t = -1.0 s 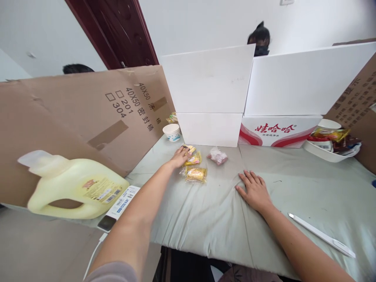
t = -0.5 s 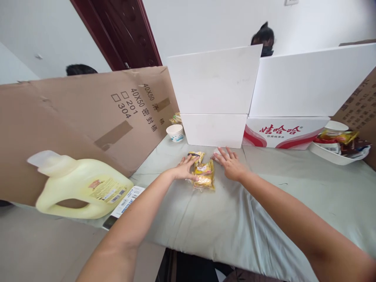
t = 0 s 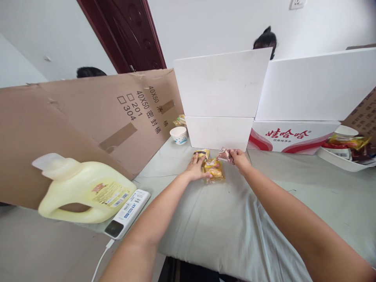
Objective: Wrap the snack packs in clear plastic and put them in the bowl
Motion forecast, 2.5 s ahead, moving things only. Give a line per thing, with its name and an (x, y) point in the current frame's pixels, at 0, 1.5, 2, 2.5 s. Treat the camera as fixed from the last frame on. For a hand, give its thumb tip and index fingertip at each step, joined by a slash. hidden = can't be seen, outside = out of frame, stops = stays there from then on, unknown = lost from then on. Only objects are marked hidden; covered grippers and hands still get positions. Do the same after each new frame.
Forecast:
green-edged cracker pack: (180, 121) (180, 121) (180, 120) (178, 128)
large white paper bowl with teal print: (179, 136) (155, 164) (156, 169) (156, 169)
left hand: (212, 178)/(204, 156) (161, 149)/(155, 151) (189, 136)/(184, 129) (186, 141)/(180, 139)

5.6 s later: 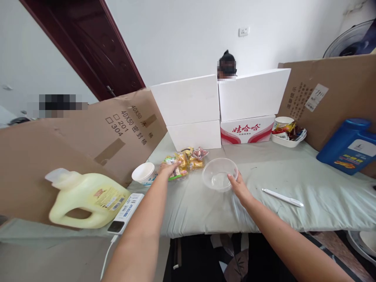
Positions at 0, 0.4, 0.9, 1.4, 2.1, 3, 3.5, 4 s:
red snack pack: (200, 153) (200, 153) (200, 153) (200, 153) (200, 153) (200, 153) (202, 152) (194, 147)
clear plastic wrap: (200, 152) (200, 152) (200, 152) (200, 152) (200, 152) (200, 152) (202, 152) (194, 146)
clear plastic bowl: (220, 175) (228, 162) (223, 155) stops
large white paper bowl with teal print: (145, 175) (145, 175) (146, 175) (143, 177) (155, 196) stops
small white paper bowl with teal print: (143, 171) (143, 171) (144, 171) (137, 171) (260, 153) (265, 152) stops
right hand: (229, 174)/(231, 167) (239, 159)/(236, 162) (235, 182)/(235, 178) (235, 190)/(233, 186) (258, 166)/(256, 166) (250, 205)/(245, 201) (246, 211)/(243, 212) (247, 210)/(244, 212)

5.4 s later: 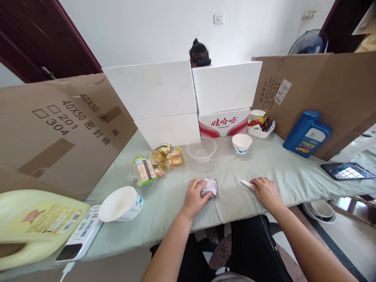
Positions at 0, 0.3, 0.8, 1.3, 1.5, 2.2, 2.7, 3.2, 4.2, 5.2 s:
red snack pack: (210, 188) (208, 188) (206, 187) (210, 188) (208, 190) (208, 184) (205, 184) (216, 213) (206, 142) (203, 153)
clear plastic wrap: (210, 187) (208, 187) (206, 185) (212, 187) (209, 186) (206, 182) (207, 175) (214, 188) (221, 195) (214, 193)
white utility knife: (253, 186) (254, 192) (223, 190) (254, 184) stops
left hand: (209, 191)/(208, 182) (209, 192)/(205, 183) (209, 192)/(199, 176) (207, 188)/(205, 182) (201, 185)/(201, 184) (201, 186)/(203, 182) (193, 184)/(197, 178) (195, 183)/(196, 180) (208, 196)/(209, 189) (196, 216)/(199, 194)
right hand: (252, 184)/(249, 183) (240, 187)/(237, 179) (220, 190)/(215, 188) (239, 185)/(237, 177) (215, 194)/(213, 176) (219, 183)/(213, 178) (205, 182)/(206, 178) (218, 220)/(215, 210) (207, 149)/(208, 140) (224, 198)/(218, 182)

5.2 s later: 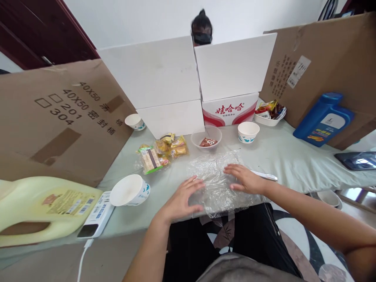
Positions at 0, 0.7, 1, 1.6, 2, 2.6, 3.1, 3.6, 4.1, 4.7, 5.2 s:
clear plastic wrap: (219, 182) (215, 184) (215, 183) (218, 182) (216, 186) (212, 194) (214, 192) (218, 188) (217, 189) (234, 206) (225, 195)
left hand: (201, 203)/(204, 183) (189, 189)/(189, 183) (189, 186)/(186, 178) (216, 188)/(216, 176) (216, 197)/(215, 178) (188, 216)/(189, 208) (184, 192)/(187, 191) (192, 182)/(192, 182) (208, 189)/(206, 183) (227, 202)/(228, 200) (212, 201)/(214, 190)
right hand: (229, 187)/(223, 171) (244, 181)/(241, 174) (240, 175)/(239, 167) (239, 176)/(237, 169) (220, 198)/(219, 176) (243, 207)/(236, 207) (244, 189)/(241, 187) (245, 185)/(243, 179) (221, 212)/(220, 186) (263, 221)/(252, 220) (225, 186)/(214, 180)

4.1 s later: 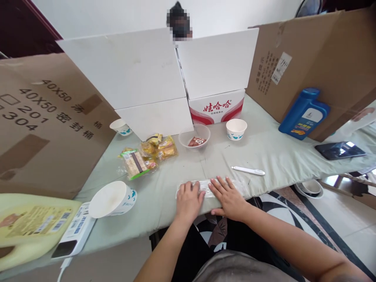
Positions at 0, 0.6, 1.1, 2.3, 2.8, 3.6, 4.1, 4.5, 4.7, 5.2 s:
clear plastic wrap: (208, 189) (225, 205) (215, 195) (208, 191) (211, 189) (213, 194) (207, 186) (210, 185) (205, 187) (231, 124)
left hand: (199, 190)/(197, 184) (218, 201)/(219, 199) (202, 202)/(204, 191) (204, 199)/(206, 195) (198, 186)/(207, 187) (209, 192)/(213, 184) (199, 187)/(204, 173) (206, 188)/(205, 182) (205, 188)/(205, 182) (194, 190)/(198, 185)
right hand: (212, 211)/(210, 185) (253, 217)/(243, 217) (215, 186)/(204, 180) (208, 180)/(204, 177) (217, 177)/(214, 171) (220, 211)/(214, 210) (207, 180)/(206, 179) (216, 174)/(213, 173) (212, 184)/(207, 181) (234, 128)/(230, 126)

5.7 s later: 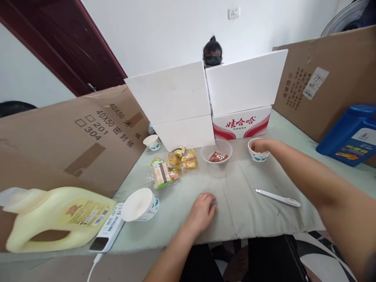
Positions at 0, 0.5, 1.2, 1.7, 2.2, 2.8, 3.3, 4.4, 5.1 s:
yellow-orange cake pack: (189, 164) (193, 166) (224, 204) (225, 201) (224, 200) (222, 201) (222, 202) (225, 195) (230, 207)
clear plastic wrap: (189, 165) (195, 168) (221, 209) (225, 204) (222, 203) (215, 202) (220, 203) (224, 218) (222, 212)
white utility knife: (278, 198) (276, 197) (271, 196) (247, 206) (248, 204) (273, 195) stops
left hand: (211, 202)/(215, 198) (195, 171)/(196, 165) (205, 188)/(205, 185) (225, 211)/(222, 206) (222, 214)/(218, 203) (195, 200)/(192, 197) (215, 213)/(217, 208) (215, 206)/(222, 197) (224, 214)/(230, 203)

